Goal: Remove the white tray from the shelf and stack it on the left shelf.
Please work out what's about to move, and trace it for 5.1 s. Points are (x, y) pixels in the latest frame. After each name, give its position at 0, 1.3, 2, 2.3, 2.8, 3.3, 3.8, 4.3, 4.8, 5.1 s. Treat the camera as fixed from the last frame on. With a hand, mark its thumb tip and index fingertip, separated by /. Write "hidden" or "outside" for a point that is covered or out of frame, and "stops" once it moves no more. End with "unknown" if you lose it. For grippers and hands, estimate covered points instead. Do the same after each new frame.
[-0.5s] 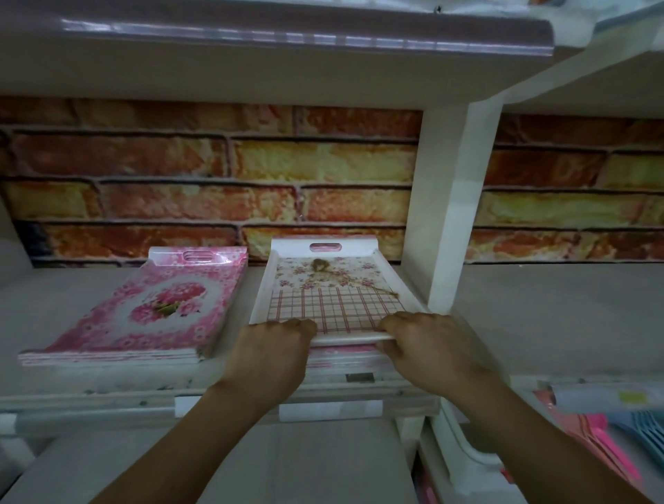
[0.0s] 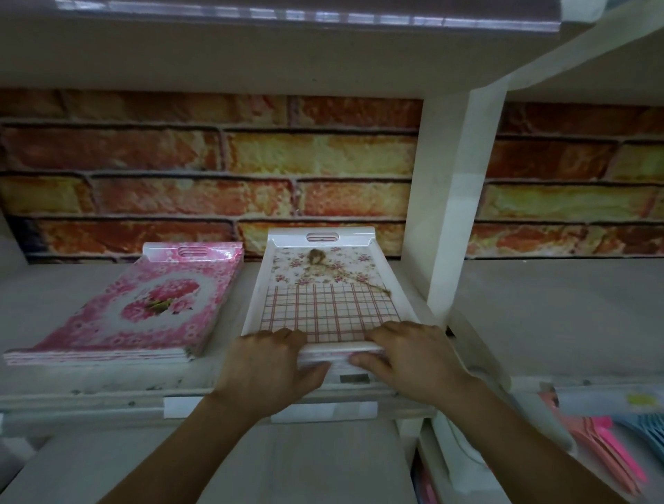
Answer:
stack of pink floral trays: (156, 301) (156, 301) (156, 301) (156, 301) (156, 301) (145, 304) (160, 301) (162, 302) (168, 305) (170, 302)
left hand: (327, 363)/(298, 355) (297, 370)/(286, 342) (296, 367)/(284, 340) (299, 374)/(285, 335) (194, 398)/(176, 347) (106, 390)/(108, 345) (95, 385)/(107, 355) (103, 374)/(116, 351) (104, 386)/(117, 360) (112, 366)/(123, 352)
right hand: (350, 356)/(367, 344) (385, 372)/(386, 346) (384, 372)/(381, 344) (381, 383)/(379, 337) (265, 401)/(275, 331) (154, 401)/(171, 350) (175, 383)/(168, 361) (160, 358)/(162, 344) (169, 361)/(169, 350) (178, 364)/(176, 352)

